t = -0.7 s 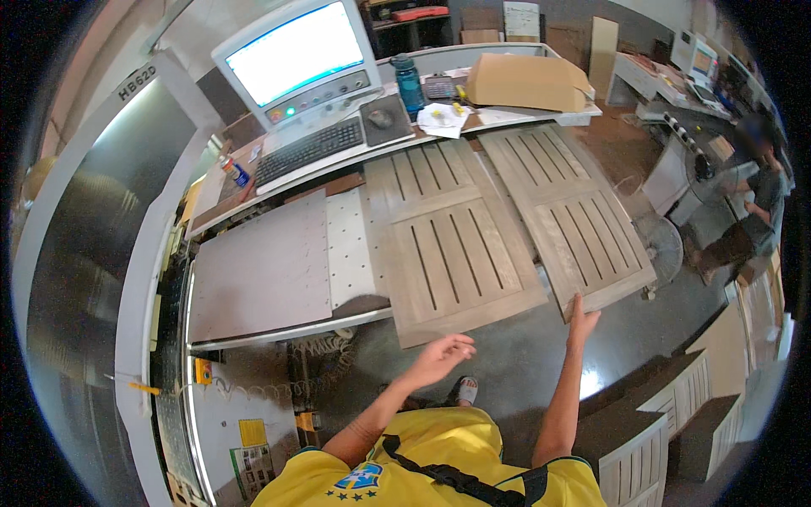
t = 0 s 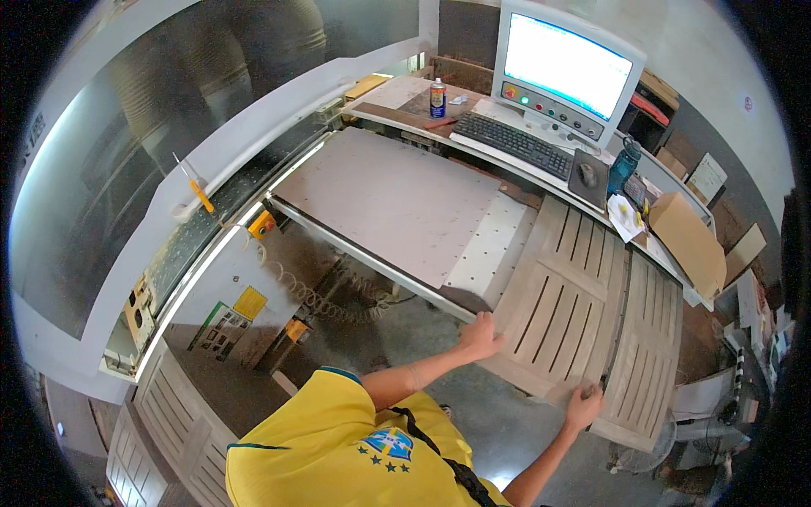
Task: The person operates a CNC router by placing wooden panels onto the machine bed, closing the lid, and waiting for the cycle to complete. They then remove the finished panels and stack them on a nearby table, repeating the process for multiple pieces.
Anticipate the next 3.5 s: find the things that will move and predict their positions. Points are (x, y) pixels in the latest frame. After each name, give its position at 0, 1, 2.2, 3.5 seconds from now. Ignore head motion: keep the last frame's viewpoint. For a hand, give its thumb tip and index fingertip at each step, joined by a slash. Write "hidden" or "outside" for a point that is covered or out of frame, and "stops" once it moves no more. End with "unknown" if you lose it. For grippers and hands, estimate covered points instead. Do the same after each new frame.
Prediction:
slotted wooden door panel: (566, 299) (409, 266) (371, 187) (361, 155)
left hand: (500, 340)/(487, 321) (352, 337)/(344, 336) (374, 240)/(349, 222) (333, 214)/(306, 196)
right hand: (581, 388)/(596, 386) (471, 352)/(488, 356) (460, 270)/(481, 259) (378, 253)/(404, 223)

